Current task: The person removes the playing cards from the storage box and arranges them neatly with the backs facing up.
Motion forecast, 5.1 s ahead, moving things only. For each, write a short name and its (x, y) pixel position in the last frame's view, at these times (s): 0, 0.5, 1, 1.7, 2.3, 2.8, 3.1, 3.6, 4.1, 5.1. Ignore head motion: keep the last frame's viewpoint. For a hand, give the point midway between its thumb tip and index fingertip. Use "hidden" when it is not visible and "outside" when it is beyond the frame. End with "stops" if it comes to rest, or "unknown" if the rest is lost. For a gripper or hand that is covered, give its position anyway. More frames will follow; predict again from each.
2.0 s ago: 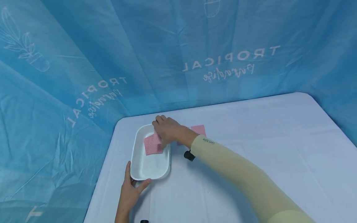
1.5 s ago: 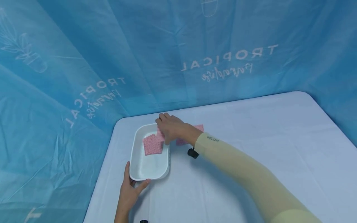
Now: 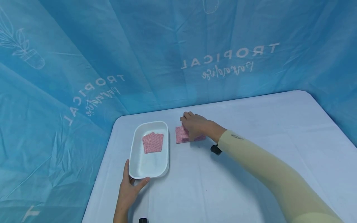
pink-backed playing card: (186, 131) (190, 132) (195, 131) (203, 131) (208, 131) (211, 132) stops
right hand: (186, 132) (190, 131) (196, 130) (203, 130) (208, 131) (211, 130) (210, 130) (199, 126) (187, 127) (168, 134)

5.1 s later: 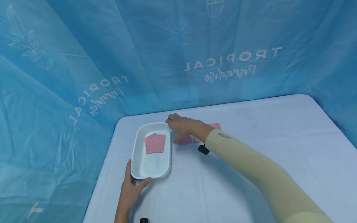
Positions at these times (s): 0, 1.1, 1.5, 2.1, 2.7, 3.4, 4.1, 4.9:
right hand: (171, 135) (162, 140) (161, 141) (160, 144) (157, 145) (158, 148) (159, 149) (156, 145)

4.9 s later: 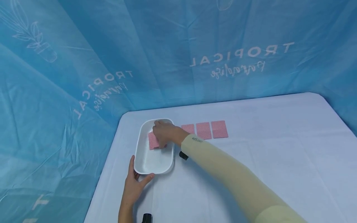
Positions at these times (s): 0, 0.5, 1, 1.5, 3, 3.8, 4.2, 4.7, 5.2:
pink-backed playing card: (156, 140) (158, 139) (160, 136) (163, 134) (172, 130) (180, 128) (184, 128) (190, 127) (194, 128)
right hand: (159, 141) (159, 140) (161, 139) (164, 136) (174, 131) (181, 130) (185, 129) (190, 129) (195, 130)

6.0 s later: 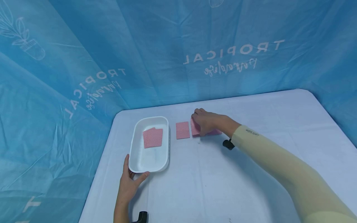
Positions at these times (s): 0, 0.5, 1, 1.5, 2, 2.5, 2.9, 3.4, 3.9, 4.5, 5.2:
pink-backed playing card: (196, 128) (200, 128) (204, 130) (208, 128) (212, 127) (214, 127) (220, 126) (225, 126) (225, 127) (227, 125) (227, 125)
right hand: (197, 128) (202, 128) (205, 128) (209, 128) (215, 127) (217, 126) (222, 126) (227, 126) (227, 126) (213, 122) (188, 121)

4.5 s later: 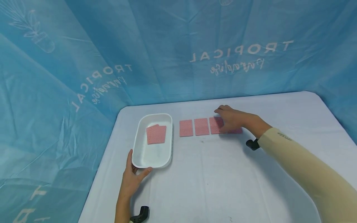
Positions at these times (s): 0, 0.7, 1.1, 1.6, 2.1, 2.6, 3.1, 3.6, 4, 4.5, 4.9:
right hand: (218, 121) (192, 120) (179, 122) (165, 129) (161, 135) (160, 137) (160, 139) (161, 139) (159, 138) (160, 137) (157, 134)

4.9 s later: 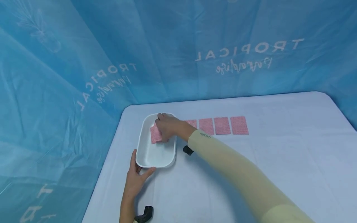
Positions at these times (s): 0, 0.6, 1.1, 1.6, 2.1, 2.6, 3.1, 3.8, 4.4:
pink-backed playing card: (159, 131) (159, 128) (163, 127) (171, 123) (181, 121) (188, 122) (197, 122) (209, 119) (218, 121)
right hand: (161, 133) (160, 131) (164, 128) (174, 124) (183, 123) (189, 123) (198, 123) (210, 120) (218, 121)

